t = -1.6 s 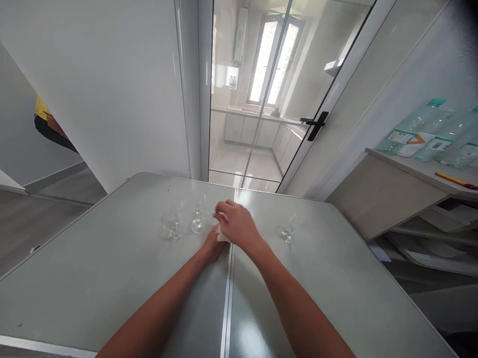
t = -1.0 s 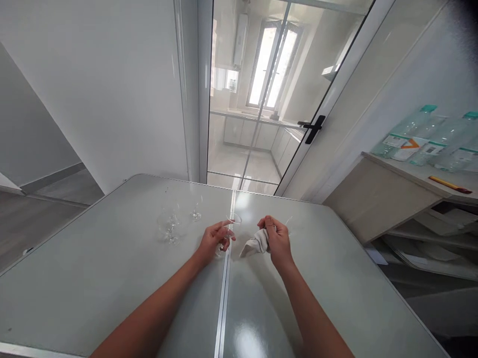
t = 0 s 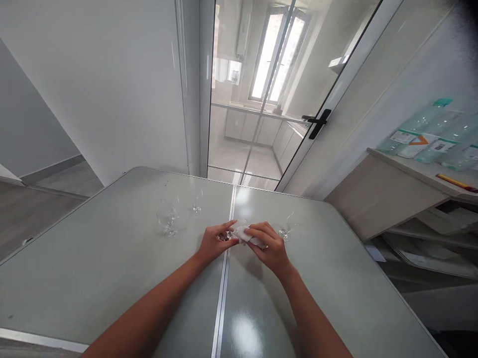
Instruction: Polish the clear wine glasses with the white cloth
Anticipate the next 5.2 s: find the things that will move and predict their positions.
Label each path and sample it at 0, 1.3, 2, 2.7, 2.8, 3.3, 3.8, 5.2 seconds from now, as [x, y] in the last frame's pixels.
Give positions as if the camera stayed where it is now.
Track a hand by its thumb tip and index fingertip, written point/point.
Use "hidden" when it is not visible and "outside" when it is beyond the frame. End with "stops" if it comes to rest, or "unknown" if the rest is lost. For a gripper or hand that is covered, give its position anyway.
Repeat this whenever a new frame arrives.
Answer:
white cloth: [246, 235] [252, 247] [253, 248] [253, 245] [254, 244] [254, 247] [259, 236] [249, 236]
left hand: [240, 241]/[237, 221] [241, 251]/[242, 231] [242, 252]/[245, 234] [243, 253]/[246, 234] [243, 251]/[246, 233] [246, 257]/[245, 233] [244, 251]/[244, 229] [242, 247]/[236, 243]
right hand: [250, 238]/[246, 232] [254, 241]/[245, 234] [254, 244]/[245, 247] [256, 250]/[247, 248] [257, 249]/[247, 243] [261, 244]/[247, 245] [270, 238]/[261, 231] [245, 236]/[238, 232]

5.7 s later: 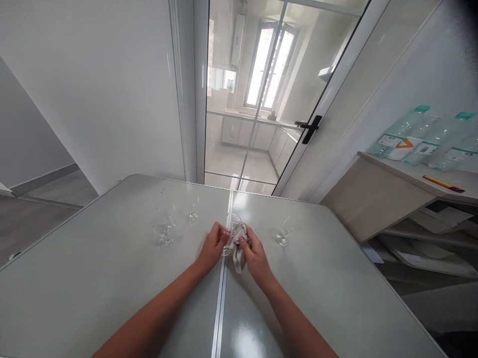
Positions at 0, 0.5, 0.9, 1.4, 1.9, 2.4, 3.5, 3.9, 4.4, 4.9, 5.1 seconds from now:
white cloth: [239, 247] [241, 243] [240, 251] [232, 251] [231, 246] [231, 248] [235, 255] [233, 249] [235, 257] [246, 260] [246, 259]
clear wine glass: [234, 237] [236, 243] [236, 238] [229, 233] [229, 236] [226, 237] [226, 235] [226, 237] [221, 233] [225, 238] [225, 236]
left hand: [229, 231]/[224, 237] [237, 254]/[231, 253] [236, 244]/[232, 233] [221, 232]/[229, 222] [221, 228]/[228, 222] [219, 226]/[229, 224] [218, 227]/[227, 221] [226, 236]/[230, 222] [214, 227]/[220, 216] [226, 246]/[228, 223] [226, 248]/[227, 223]
right hand: [241, 237]/[237, 225] [241, 243]/[234, 239] [248, 228]/[236, 227] [228, 239]/[225, 235] [225, 245]/[227, 246] [227, 251]/[227, 250] [228, 249]/[226, 249] [227, 250]/[228, 246] [238, 233]/[230, 238] [239, 240]/[240, 245] [238, 239]/[239, 244]

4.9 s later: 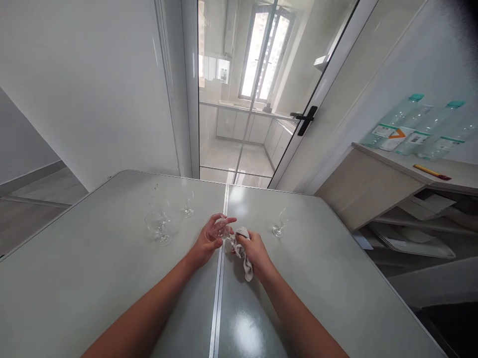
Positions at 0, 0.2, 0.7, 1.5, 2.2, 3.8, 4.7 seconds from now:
white cloth: [243, 253] [244, 251] [242, 253] [239, 243] [326, 229] hidden [260, 243]
clear wine glass: [222, 232] [221, 231] [221, 231] [218, 231] [375, 223] [298, 223] [298, 223]
clear wine glass: [187, 200] [187, 200] [187, 200] [187, 200] [187, 200] [187, 200] [227, 229]
left hand: [223, 240]/[224, 217] [223, 242]/[223, 217] [223, 241]/[224, 218] [222, 233]/[221, 214] [218, 227]/[227, 220] [208, 215]/[210, 221] [215, 227]/[232, 236]
right hand: [236, 234]/[237, 238] [235, 232]/[236, 238] [233, 233]/[236, 234] [231, 238]/[227, 228] [324, 211]/[323, 212] unknown

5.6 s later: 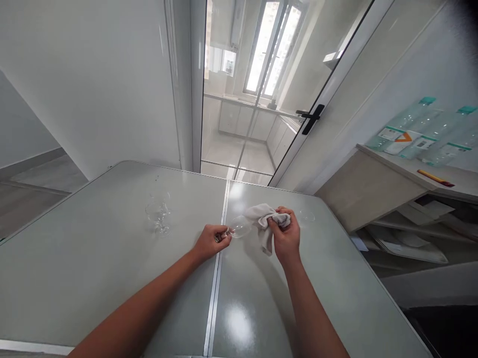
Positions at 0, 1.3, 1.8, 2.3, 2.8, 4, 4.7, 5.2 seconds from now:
white cloth: [266, 223] [247, 233] [250, 233] [252, 237] [251, 235] [256, 224] [243, 241] [233, 220]
clear wine glass: [239, 228] [237, 235] [241, 236] [237, 235] [237, 231] [238, 235] [237, 238] [228, 232]
left hand: [232, 238]/[233, 239] [233, 245]/[232, 237] [234, 244]/[232, 237] [233, 241]/[231, 240] [233, 236]/[228, 233] [232, 241]/[229, 239] [228, 246]/[226, 245] [226, 227]/[222, 235]
right hand: [269, 219]/[275, 217] [248, 233]/[245, 219] [253, 227]/[251, 221] [251, 242]/[244, 226] [248, 236]/[246, 218] [255, 224]/[254, 215] [253, 226]/[240, 227] [232, 245]/[216, 227]

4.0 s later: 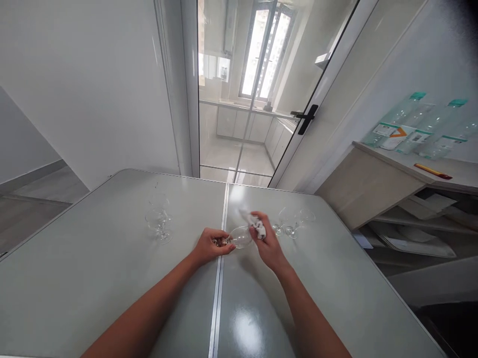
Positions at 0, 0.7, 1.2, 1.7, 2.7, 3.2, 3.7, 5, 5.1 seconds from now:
white cloth: [255, 226] [243, 244] [233, 223] [246, 240] [222, 255] [219, 249] [228, 271] [226, 259] [225, 253]
clear wine glass: [238, 238] [237, 241] [228, 236] [235, 241] [223, 227] [211, 233] [207, 241] [207, 238] [207, 237]
left hand: [234, 245]/[231, 243] [229, 249]/[228, 249] [226, 231]/[223, 239] [231, 239]/[222, 255] [209, 217]/[225, 217] [196, 211]/[212, 223] [192, 212]/[203, 237] [200, 212]/[206, 231] [200, 212]/[206, 230]
right hand: [255, 226]/[254, 217] [253, 228]/[240, 230] [234, 249]/[216, 231] [235, 236]/[232, 242] [218, 237]/[217, 236] [223, 250]/[220, 238] [215, 257]/[219, 253] [227, 255]/[229, 251] [230, 252]/[229, 248]

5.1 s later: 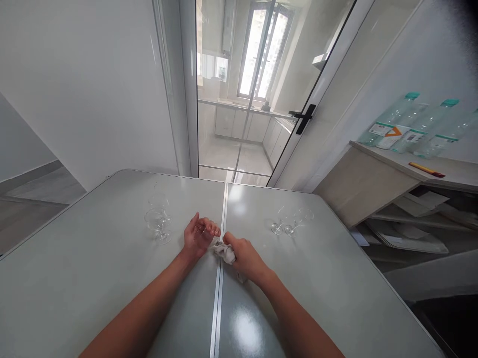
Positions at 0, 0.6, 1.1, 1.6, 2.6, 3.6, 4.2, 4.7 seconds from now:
white cloth: [225, 253] [236, 250] [235, 249] [241, 251] [241, 243] [304, 259] [305, 259] [191, 245]
clear wine glass: [207, 237] [207, 232] [206, 233] [206, 231] [223, 226] [304, 229] [304, 231] [300, 234]
left hand: [200, 212]/[206, 230] [195, 211]/[200, 223] [197, 212]/[201, 224] [194, 211]/[198, 221] [196, 209]/[209, 217] [206, 212]/[212, 223] [209, 216]/[201, 234] [210, 214]/[204, 231]
right hand: [230, 252]/[228, 248] [233, 238]/[237, 233] [233, 238]/[236, 230] [243, 239]/[237, 234] [242, 241]/[234, 238] [297, 238]/[298, 242] [297, 243]/[301, 247] [189, 240]/[185, 221]

